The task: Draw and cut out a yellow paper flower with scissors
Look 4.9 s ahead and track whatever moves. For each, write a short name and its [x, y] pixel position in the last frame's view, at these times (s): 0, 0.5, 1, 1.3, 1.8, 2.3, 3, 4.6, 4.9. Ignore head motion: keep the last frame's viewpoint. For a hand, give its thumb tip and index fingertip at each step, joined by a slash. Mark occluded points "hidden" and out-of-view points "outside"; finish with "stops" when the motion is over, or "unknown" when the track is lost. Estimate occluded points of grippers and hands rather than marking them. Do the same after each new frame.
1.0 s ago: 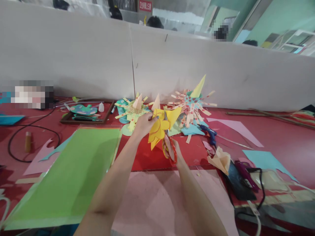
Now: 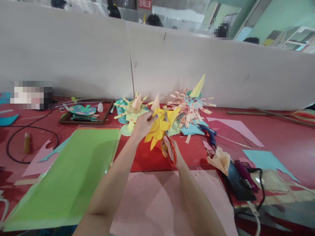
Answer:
yellow paper flower: [158, 127] [161, 128] [163, 130] [162, 131] [161, 131] [156, 131] [154, 132] [167, 124] [171, 123]
yellow paper sheet: [173, 116] [178, 118] [186, 125] [187, 129] [187, 129] [181, 127] [179, 127] [187, 132] [186, 131]
red-handled scissors: [168, 143] [171, 142] [173, 140] [173, 140] [173, 140] [169, 140] [168, 141] [175, 141] [173, 142]
left hand: [157, 116]/[149, 121] [160, 118]/[153, 122] [161, 120]/[162, 122] [162, 121]/[161, 126] [162, 121]/[156, 125] [159, 119]/[158, 120] [157, 119]/[150, 123] [173, 130]/[172, 131] [171, 129]/[176, 126]
right hand: [164, 136]/[163, 144] [166, 135]/[164, 142] [170, 135]/[164, 143] [170, 135]/[166, 144] [170, 135]/[166, 143] [167, 136]/[163, 144] [165, 138]/[162, 144] [175, 131]/[169, 142] [171, 133]/[167, 140]

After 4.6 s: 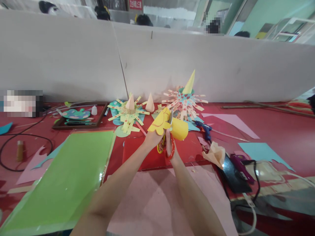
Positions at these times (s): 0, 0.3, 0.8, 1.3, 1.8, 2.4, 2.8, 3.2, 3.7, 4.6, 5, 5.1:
yellow paper flower: [160, 123] [164, 122] [169, 125] [155, 119] [148, 120] [150, 120] [150, 120] [149, 119] [147, 116] [142, 113] stops
yellow paper sheet: [180, 129] [178, 129] [180, 128] [176, 127] [174, 126] [175, 127] [175, 128] [176, 127] [174, 127] [170, 129] [168, 128] [168, 128]
red-handled scissors: [168, 140] [167, 140] [168, 145] [165, 140] [163, 138] [165, 138] [165, 138] [164, 138] [164, 137] [162, 138] stops
left hand: [166, 129]/[165, 129] [164, 127]/[168, 124] [177, 136]/[169, 116] [161, 122]/[161, 118] [156, 118]/[154, 116] [159, 119]/[159, 120] [159, 119]/[159, 120] [158, 119]/[158, 118] [157, 118]/[155, 117] [152, 118]/[152, 117] stops
right hand: [168, 129]/[162, 140] [164, 132]/[162, 139] [171, 131]/[156, 135] [158, 135]/[160, 141] [155, 135]/[158, 141] [163, 133]/[159, 142] [163, 132]/[158, 141] [162, 132]/[158, 139] [161, 133]/[158, 139] [158, 135]/[157, 142] stops

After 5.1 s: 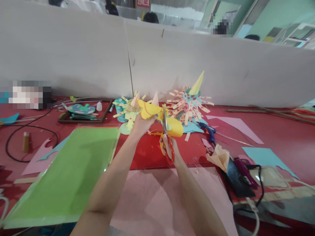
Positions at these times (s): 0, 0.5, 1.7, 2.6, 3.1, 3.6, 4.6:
yellow paper flower: [150, 109] [150, 108] [150, 108] [151, 109] [150, 109] [153, 122] [166, 128]
yellow paper sheet: [174, 127] [174, 127] [174, 126] [173, 127] [173, 128] [171, 127] [181, 123]
red-handled scissors: [166, 136] [166, 136] [166, 136] [166, 136] [165, 136] [164, 138] [169, 151]
left hand: [159, 116]/[157, 115] [155, 114]/[156, 113] [154, 117]/[156, 117] [155, 119]/[156, 120] [153, 113]/[153, 109] [153, 115]/[156, 112] [159, 119]/[157, 121]

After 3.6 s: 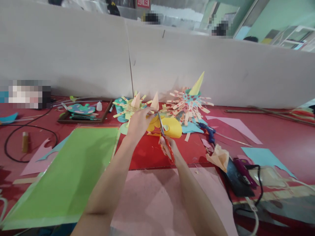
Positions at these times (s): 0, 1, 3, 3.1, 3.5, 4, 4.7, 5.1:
yellow paper flower: [154, 122] [166, 128] [169, 127] [169, 127] [167, 127] [166, 128] [163, 128] [162, 128]
yellow paper sheet: [172, 127] [182, 123] [182, 122] [182, 122] [182, 125] stops
red-handled scissors: [164, 138] [170, 151] [169, 150] [169, 150] [168, 150] stops
left hand: [153, 115]/[157, 112] [159, 120]/[158, 121] [159, 119]/[160, 123] [159, 119]/[160, 123] [159, 118]/[159, 122] [158, 118]/[159, 122] [157, 118]/[157, 121] [156, 117]/[158, 119]

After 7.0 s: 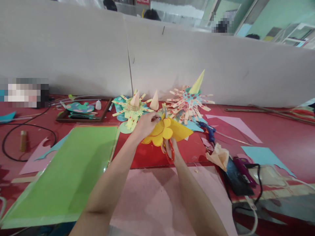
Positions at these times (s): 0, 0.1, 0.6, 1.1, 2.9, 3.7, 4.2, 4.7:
yellow paper flower: [160, 131] [159, 131] [156, 131] [154, 132] [164, 121] [158, 130] stops
yellow paper sheet: [182, 130] [182, 131] [179, 131] [177, 129] [154, 152] stops
red-handled scissors: [169, 147] [169, 148] [167, 146] [167, 145] [176, 132] [167, 141] stops
left hand: [157, 119]/[160, 121] [157, 120]/[160, 121] [154, 120]/[157, 121] [153, 120]/[155, 121] [156, 115]/[153, 115] [149, 130]/[146, 132] [150, 131]/[147, 125] [151, 131]/[148, 131]
right hand: [161, 135]/[162, 142] [161, 135]/[163, 142] [159, 136]/[163, 141] [159, 136]/[161, 142] [172, 131]/[173, 134] [168, 131]/[167, 132] [167, 133]/[168, 133] [173, 128]/[170, 132]

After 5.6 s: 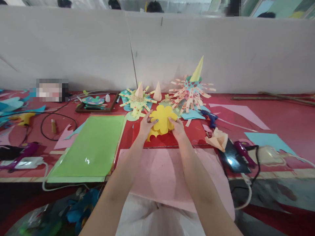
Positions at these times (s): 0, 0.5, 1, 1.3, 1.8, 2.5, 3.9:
yellow paper flower: [163, 119] [163, 117] [158, 125] [163, 122] [171, 118] [171, 119] [157, 124]
yellow paper sheet: [154, 133] [154, 133] [148, 140] [151, 137] [148, 121] [110, 108] [101, 114]
red-handled scissors: hidden hidden hidden hidden [158, 116] [158, 115] [173, 125]
left hand: [159, 121]/[154, 111] [147, 114]/[151, 113] [151, 126]/[153, 124] [154, 128]/[158, 127] [138, 118]/[143, 115] [112, 122]/[95, 117] [157, 126]/[155, 124]
right hand: [169, 118]/[169, 117] [174, 114]/[170, 113] [170, 120]/[163, 119] [177, 121]/[171, 120] [182, 120]/[175, 117] [181, 120]/[173, 118] [168, 122]/[166, 123]

